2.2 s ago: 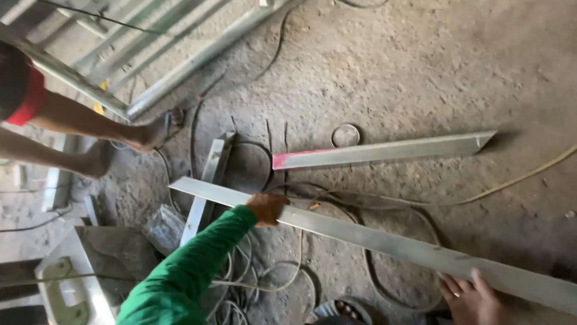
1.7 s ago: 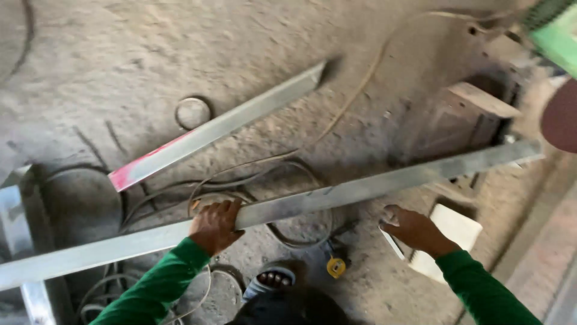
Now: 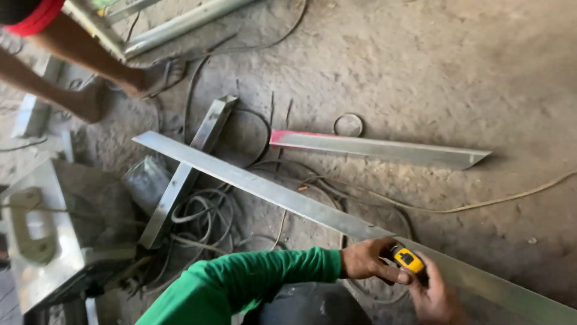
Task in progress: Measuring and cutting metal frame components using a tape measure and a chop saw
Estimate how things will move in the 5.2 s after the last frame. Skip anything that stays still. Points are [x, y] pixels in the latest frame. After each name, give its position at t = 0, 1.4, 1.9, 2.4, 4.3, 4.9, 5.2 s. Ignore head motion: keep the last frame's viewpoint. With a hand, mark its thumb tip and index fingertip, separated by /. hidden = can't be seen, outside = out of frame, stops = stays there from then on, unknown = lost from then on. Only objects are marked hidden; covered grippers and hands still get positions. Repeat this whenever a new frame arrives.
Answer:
long galvanized metal tube: [356, 230] [337, 214] [325, 211] [335, 219] [309, 212] [328, 216] [315, 213]
yellow tape measure: [408, 261] hidden hidden [423, 287] [390, 233] outside outside
left hand: [404, 274]/[405, 260] [352, 242]/[357, 216] [348, 240]/[362, 208] [348, 241]/[359, 213] [204, 161]/[200, 164] [389, 230]/[392, 209] [404, 260]/[414, 226]

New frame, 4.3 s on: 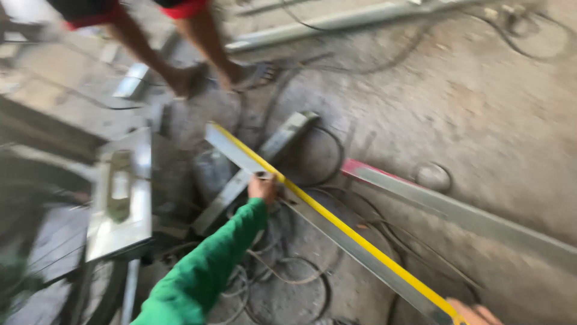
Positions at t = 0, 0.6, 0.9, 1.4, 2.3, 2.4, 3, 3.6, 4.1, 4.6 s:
long galvanized metal tube: [365, 259] [385, 271] [370, 261] [332, 231] [407, 297] [417, 307] [364, 258] [357, 259] [362, 262] [362, 265]
yellow tape measure: [460, 320] outside outside outside outside outside outside stops
left hand: [275, 174]/[270, 175] [469, 322]/[476, 297] outside/[494, 324] outside/[444, 296] outside outside outside outside outside outside

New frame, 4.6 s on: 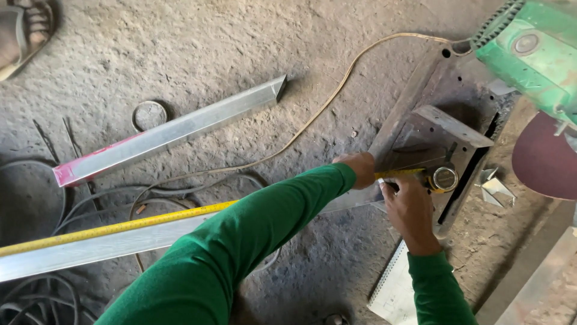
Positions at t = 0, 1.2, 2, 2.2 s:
long galvanized metal tube: [189, 228] [188, 234] [175, 236] [168, 237]
white marker pen: [384, 184] [383, 186] [342, 286] [342, 286]
right hand: [383, 183]/[387, 177] [384, 186]/[387, 182] [371, 239]/[370, 227] [426, 203]/[421, 168]

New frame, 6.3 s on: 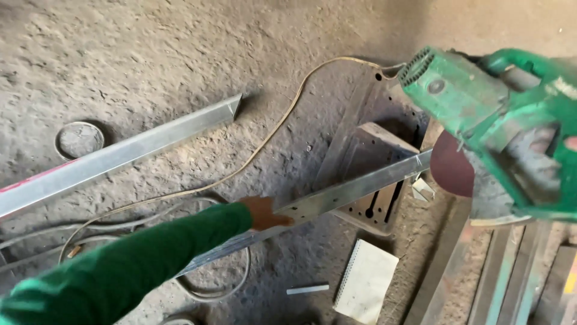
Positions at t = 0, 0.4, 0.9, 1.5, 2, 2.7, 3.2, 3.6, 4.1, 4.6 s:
long galvanized metal tube: [216, 250] [196, 255] [194, 255] [196, 257] [203, 257] [197, 262] stops
green chop saw: hidden [493, 134] [500, 129] [508, 123] [498, 119] [476, 129] [484, 126] [480, 132] [486, 134] [480, 135]
left hand: [299, 218]/[269, 209] [344, 211]/[322, 188] [345, 208]/[320, 203] [348, 204]/[322, 198] [353, 204]/[327, 195] [348, 207]/[323, 199] [349, 207]/[327, 197] stops

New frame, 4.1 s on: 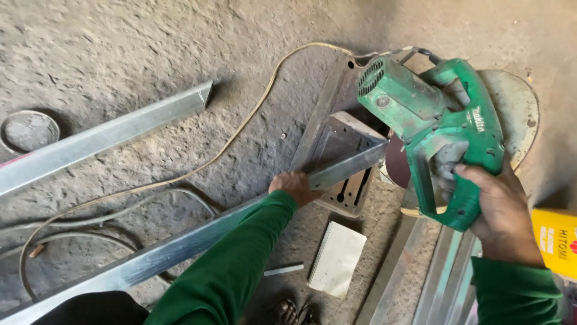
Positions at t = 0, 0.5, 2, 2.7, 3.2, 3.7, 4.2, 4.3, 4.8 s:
right hand: [454, 167]/[471, 142] [454, 169]/[466, 160] [456, 167]/[455, 166] [456, 169]/[459, 164] [456, 171]/[457, 170] [457, 168]/[467, 162] [458, 168]/[459, 169] [455, 170]/[455, 170] [454, 167]/[465, 155]

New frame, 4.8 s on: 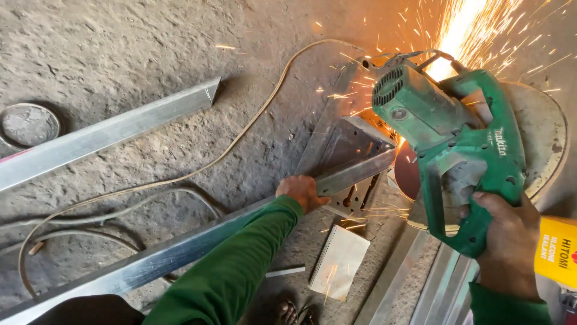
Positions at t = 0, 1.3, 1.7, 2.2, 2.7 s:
left hand: [332, 199]/[308, 196] [330, 201]/[310, 191] [330, 200]/[308, 193] [330, 202]/[307, 190] [320, 203]/[306, 197]
right hand: [477, 190]/[489, 176] [484, 189]/[490, 182] [479, 191]/[483, 186] [479, 191]/[487, 182] [477, 197]/[499, 189]

